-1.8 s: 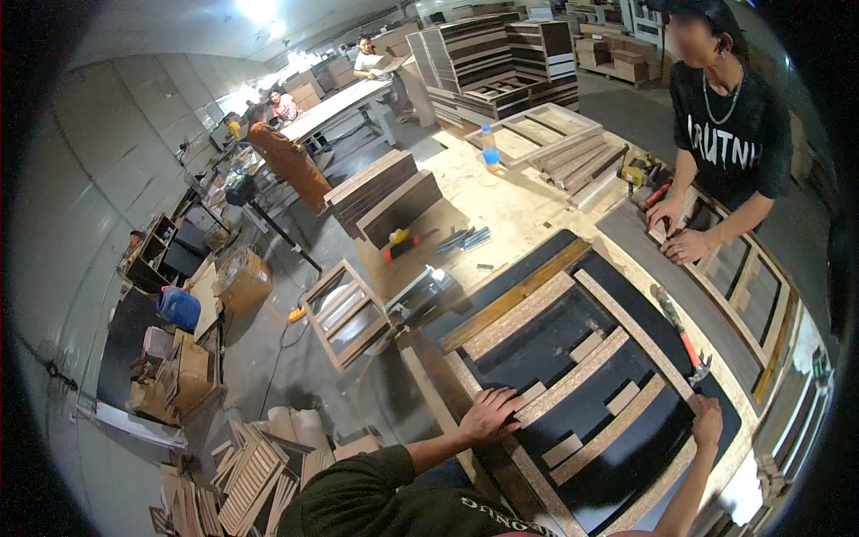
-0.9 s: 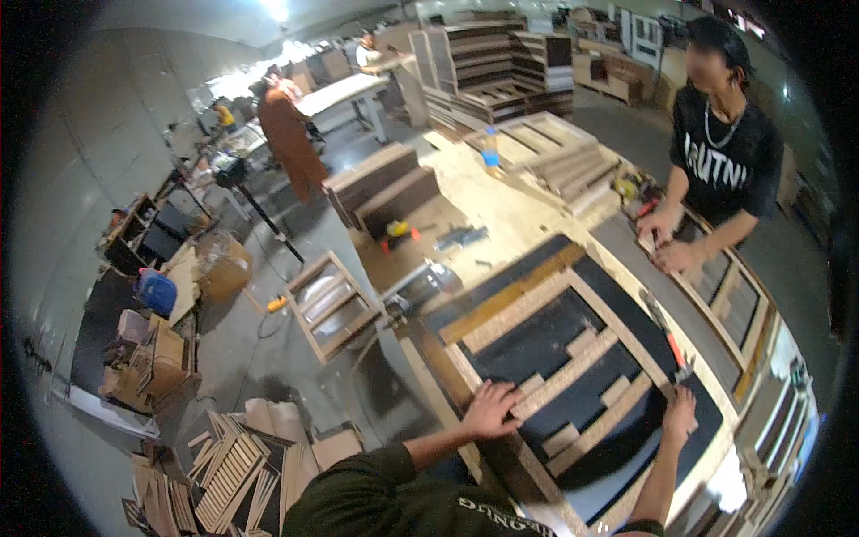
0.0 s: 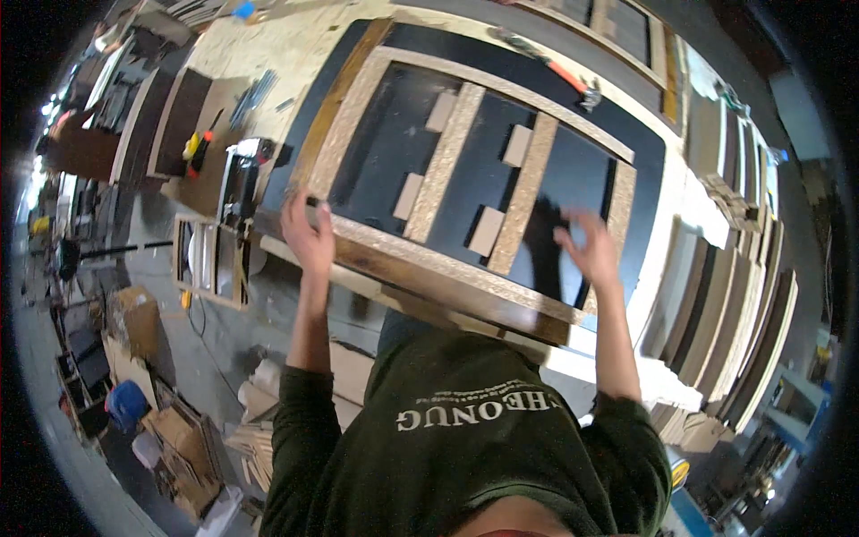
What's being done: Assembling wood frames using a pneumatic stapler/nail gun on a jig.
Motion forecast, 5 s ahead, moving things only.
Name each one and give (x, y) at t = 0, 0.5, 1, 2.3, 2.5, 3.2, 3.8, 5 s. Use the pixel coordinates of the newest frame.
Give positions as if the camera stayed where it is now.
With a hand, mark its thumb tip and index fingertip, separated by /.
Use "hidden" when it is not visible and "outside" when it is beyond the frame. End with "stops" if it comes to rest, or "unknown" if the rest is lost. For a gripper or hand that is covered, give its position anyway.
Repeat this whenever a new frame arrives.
left hand: (326, 206)/(309, 190) (295, 164)/(292, 159) (351, 168)/(337, 138) (370, 170)/(366, 131) (371, 163)/(366, 123) (378, 152)/(382, 117) (382, 143)/(388, 113) (369, 146)/(366, 114)
right hand: (559, 235)/(568, 213) (532, 303)/(539, 285) (536, 300)/(544, 283) (366, 229)/(367, 200) (371, 224)/(365, 193) (355, 235)/(353, 195) (347, 234)/(347, 200) (343, 231)/(338, 192)

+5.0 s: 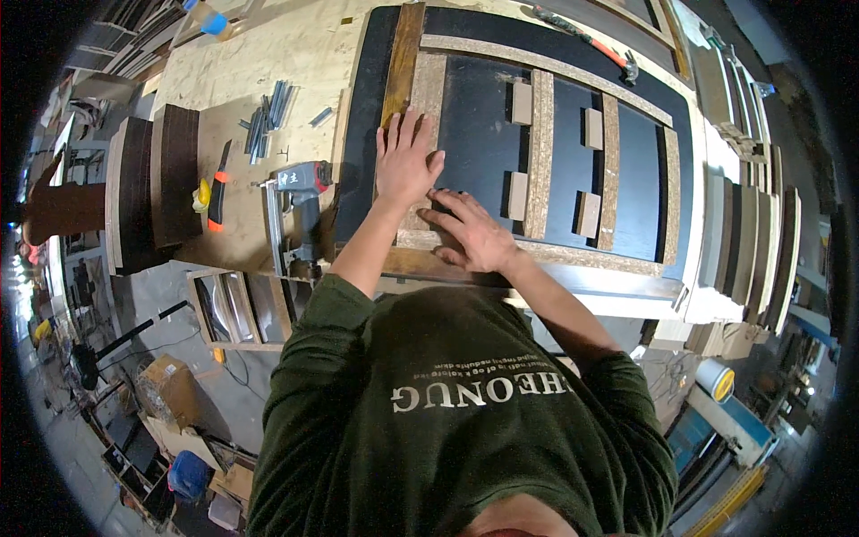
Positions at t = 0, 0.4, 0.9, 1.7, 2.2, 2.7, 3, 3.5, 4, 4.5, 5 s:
left hand: (436, 152)/(424, 117) (441, 159)/(428, 123) (445, 151)/(429, 116) (445, 151)/(431, 116) (446, 152)/(431, 115) (442, 202)/(427, 168) (412, 325)/(414, 291) (366, 333)/(355, 285) (449, 160)/(447, 124) unknown

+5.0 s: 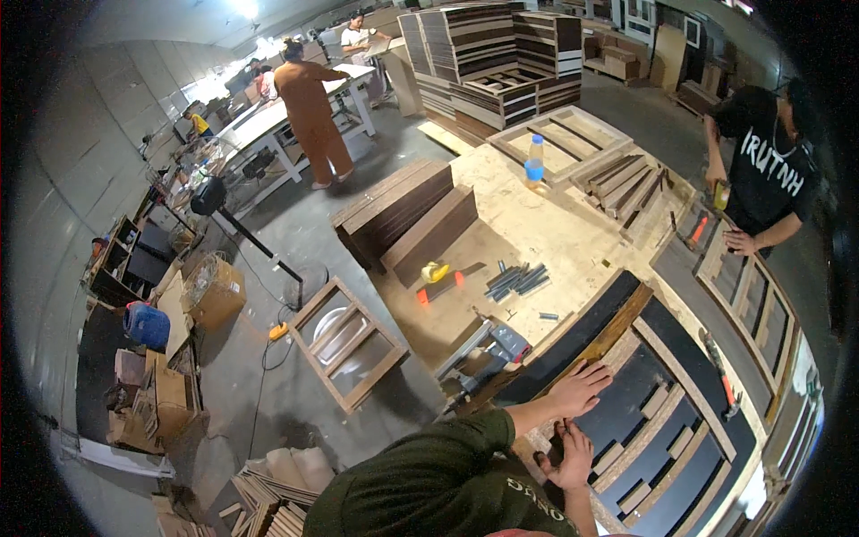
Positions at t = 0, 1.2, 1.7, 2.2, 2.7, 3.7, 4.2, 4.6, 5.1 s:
gray and red pneumatic staple gun: (489, 353) (489, 353) (493, 344) (477, 370) (510, 412) (513, 417) (520, 423) (508, 419) (482, 425)
left hand: (595, 399)/(609, 377) (435, 426)/(436, 418) (490, 363)/(488, 323) (461, 385)/(466, 373) (484, 418)/(500, 396) (488, 416)/(508, 395) (497, 424)/(512, 406) (481, 418)/(499, 401) (473, 428)/(462, 423)

